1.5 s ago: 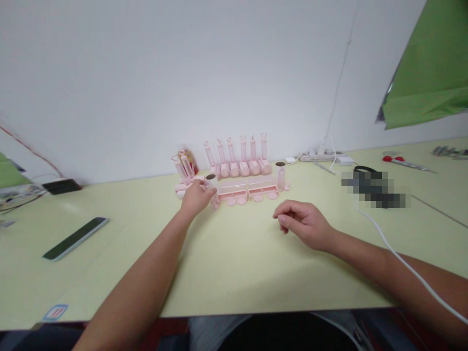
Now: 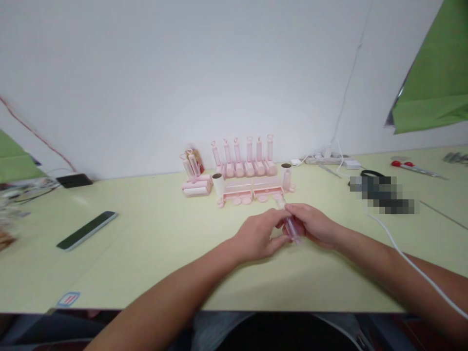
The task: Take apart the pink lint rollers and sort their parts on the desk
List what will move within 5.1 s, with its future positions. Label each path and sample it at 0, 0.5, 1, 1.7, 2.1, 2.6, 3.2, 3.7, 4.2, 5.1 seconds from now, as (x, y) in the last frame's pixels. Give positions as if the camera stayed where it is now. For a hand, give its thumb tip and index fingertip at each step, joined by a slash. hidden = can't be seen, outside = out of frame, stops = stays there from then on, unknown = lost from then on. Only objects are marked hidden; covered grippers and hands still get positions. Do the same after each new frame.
translucent pink roller handle: (290, 224) (298, 222) (289, 220) (286, 221) (286, 226) (288, 234) (288, 237) (289, 240) (288, 230) (289, 232)
pink hanging loop cap: (221, 204) (221, 204) (220, 203) (259, 214) (263, 219) (264, 230) (266, 236) (267, 237) (266, 225) (268, 233)
left hand: (290, 239)/(291, 222) (282, 229)/(288, 218) (223, 199)/(216, 201) (262, 215)/(256, 215) (269, 225)/(268, 223) (273, 237)/(258, 245) (274, 243)/(258, 249) (275, 245)/(259, 251) (273, 231)/(259, 237) (256, 209)/(253, 214)
right hand: (284, 206)/(283, 220) (288, 201)/(286, 220) (285, 204)/(283, 216) (277, 223)/(273, 225) (277, 228)/(274, 234) (278, 241)/(279, 243) (278, 246)/(283, 250) (277, 248)/(284, 251) (275, 236)/(280, 240) (278, 239)/(277, 236)

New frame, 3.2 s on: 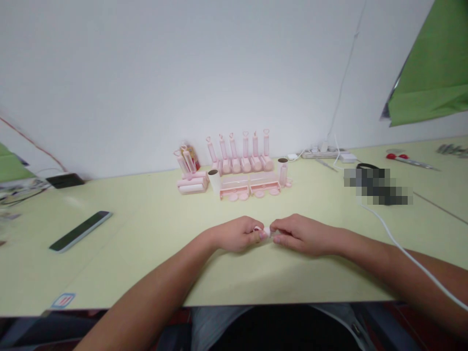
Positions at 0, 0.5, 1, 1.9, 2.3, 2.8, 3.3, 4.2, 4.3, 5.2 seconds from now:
translucent pink roller handle: (285, 232) (286, 234) (285, 225) (287, 227) (289, 220) stops
pink hanging loop cap: (263, 231) (264, 232) (263, 221) (265, 228) (268, 225) stops
white adhesive paper roll: (214, 181) (214, 181) (214, 181) (214, 181) (214, 181) (214, 181) (216, 178) (274, 201) (283, 202) (282, 201)
left hand: (271, 238)/(255, 244) (272, 240)/(256, 246) (270, 226)/(256, 233) (253, 205)/(250, 210) (248, 203)/(245, 198) (251, 214)/(246, 211) (233, 187)/(230, 180) (268, 197)/(271, 199) (276, 202)/(281, 200) (255, 200)/(256, 193)
right hand: (275, 241)/(281, 244) (274, 243)/(282, 246) (272, 231)/(277, 235) (275, 234)/(275, 231) (275, 227)/(272, 224) (275, 225)/(271, 219) (275, 228)/(268, 219) (276, 215)/(275, 185) (277, 213)/(273, 188) (280, 214)/(275, 191)

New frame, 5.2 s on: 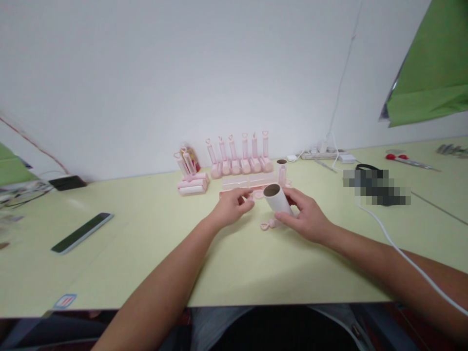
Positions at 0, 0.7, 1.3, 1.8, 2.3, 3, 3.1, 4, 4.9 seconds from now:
round pink end cap: (245, 204) (261, 197) (267, 199) (272, 196) (278, 193) (299, 190) (301, 190) (303, 190) hidden
round pink end cap: hidden hidden hidden hidden (235, 206) (250, 207) (256, 209) (259, 208) (260, 195)
white adhesive paper roll: (279, 203) (274, 217) (277, 217) (280, 216) (281, 215) (279, 199) (281, 198) (283, 197) (275, 209)
left hand: (254, 202)/(255, 194) (259, 201)/(255, 197) (265, 207)/(264, 203) (268, 223)/(272, 199) (237, 207)/(234, 205) (253, 211)/(254, 210) (258, 214)/(260, 214) (262, 214)/(260, 202) (260, 200)/(259, 191)
right hand: (278, 215)/(273, 192) (273, 228)/(266, 212) (272, 226)/(268, 209) (276, 221)/(270, 204) (279, 214)/(279, 193) (285, 199)/(291, 184) (288, 196)/(293, 183) (289, 195)/(293, 185) (273, 223)/(268, 202)

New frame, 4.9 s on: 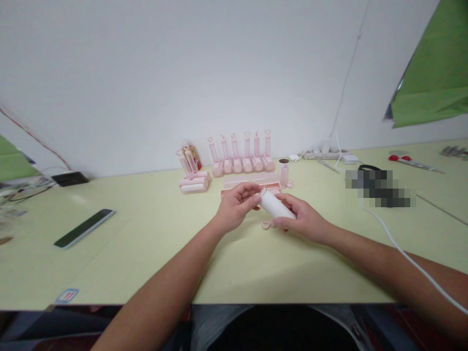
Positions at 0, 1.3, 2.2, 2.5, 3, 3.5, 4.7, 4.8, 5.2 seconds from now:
round pink end cap: (263, 194) (270, 192) (280, 185) (281, 184) (280, 185) (283, 184) (271, 195) stops
white adhesive paper roll: (277, 208) (280, 212) (287, 204) (288, 205) (286, 207) (288, 204) (278, 217) stops
pink roller housing: (233, 191) (233, 191) (235, 194) (231, 209) (227, 255) (254, 230) (265, 232) stops
left hand: (262, 199)/(261, 190) (263, 206)/(268, 192) (220, 203)/(223, 200) (216, 199)/(215, 197) (229, 231)/(227, 222) (247, 212)/(247, 215) (264, 195)/(262, 207) stops
right hand: (275, 222)/(270, 200) (273, 225)/(274, 189) (286, 203)/(281, 186) (285, 204)/(282, 186) (283, 208)/(282, 186) (284, 204)/(285, 184) (273, 217)/(270, 198) stops

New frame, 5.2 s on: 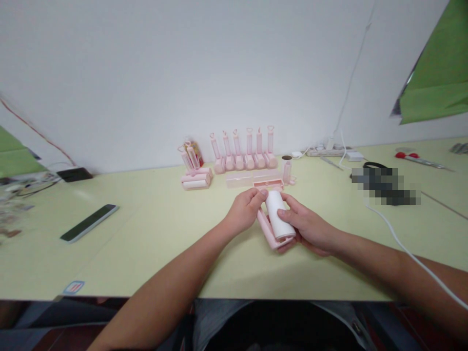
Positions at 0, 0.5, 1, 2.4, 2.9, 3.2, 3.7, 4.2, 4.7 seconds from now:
translucent pink roller handle: hidden hidden hidden (297, 213) (297, 213) (294, 215) (291, 217) (284, 215) (277, 206)
pink hanging loop cap: hidden hidden hidden hidden hidden hidden (271, 222) (289, 236) (286, 231)
white adhesive paper roll: (280, 215) (275, 221) (281, 231) (277, 236) (277, 238) (278, 215) (243, 186) (238, 186) (240, 188)
pink roller housing: (268, 230) (264, 225) (270, 232) (266, 237) (265, 239) (264, 215) (236, 197) (231, 196) (232, 195)
left hand: (267, 191)/(264, 205) (269, 206)/(274, 197) (284, 222)/(284, 204) (289, 239)/(285, 213) (288, 229)/(281, 210) (278, 215)/(289, 205) (235, 176)/(248, 178) (235, 177)/(242, 176) (242, 183)/(245, 180)
right hand: (276, 212)/(270, 197) (278, 213)/(269, 195) (282, 202)/(266, 219) (280, 209)/(262, 228) (278, 210)/(262, 226) (282, 202)/(266, 208) (278, 213)/(280, 221) (279, 226)/(279, 222) (278, 219)/(273, 212)

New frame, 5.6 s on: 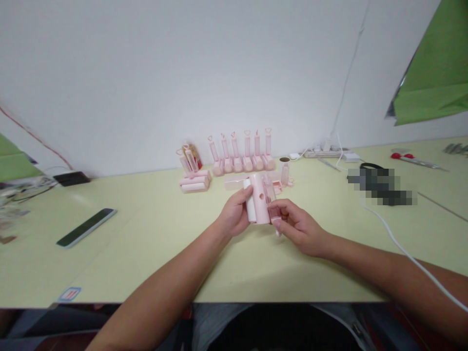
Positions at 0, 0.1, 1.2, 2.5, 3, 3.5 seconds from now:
translucent pink roller handle: (271, 198) (271, 198) (279, 226) (289, 238) (293, 239) (294, 235)
pink hanging loop cap: (277, 226) (280, 225) (302, 248) (321, 255) (323, 256) (318, 250)
white adhesive paper roll: (249, 201) (246, 202) (248, 207) (255, 213) (258, 215) (257, 209)
pink roller housing: (260, 199) (257, 201) (258, 211) (262, 220) (265, 224) (266, 215)
left hand: (253, 186)/(263, 188) (251, 186)/(259, 192) (262, 200)/(259, 195) (272, 210)/(267, 204) (274, 211)/(269, 207) (254, 176)/(253, 178)
right hand: (275, 223)/(268, 211) (277, 223)/(269, 210) (276, 227)/(266, 213) (273, 227)/(276, 237) (273, 227)/(279, 239) (272, 221)/(276, 230)

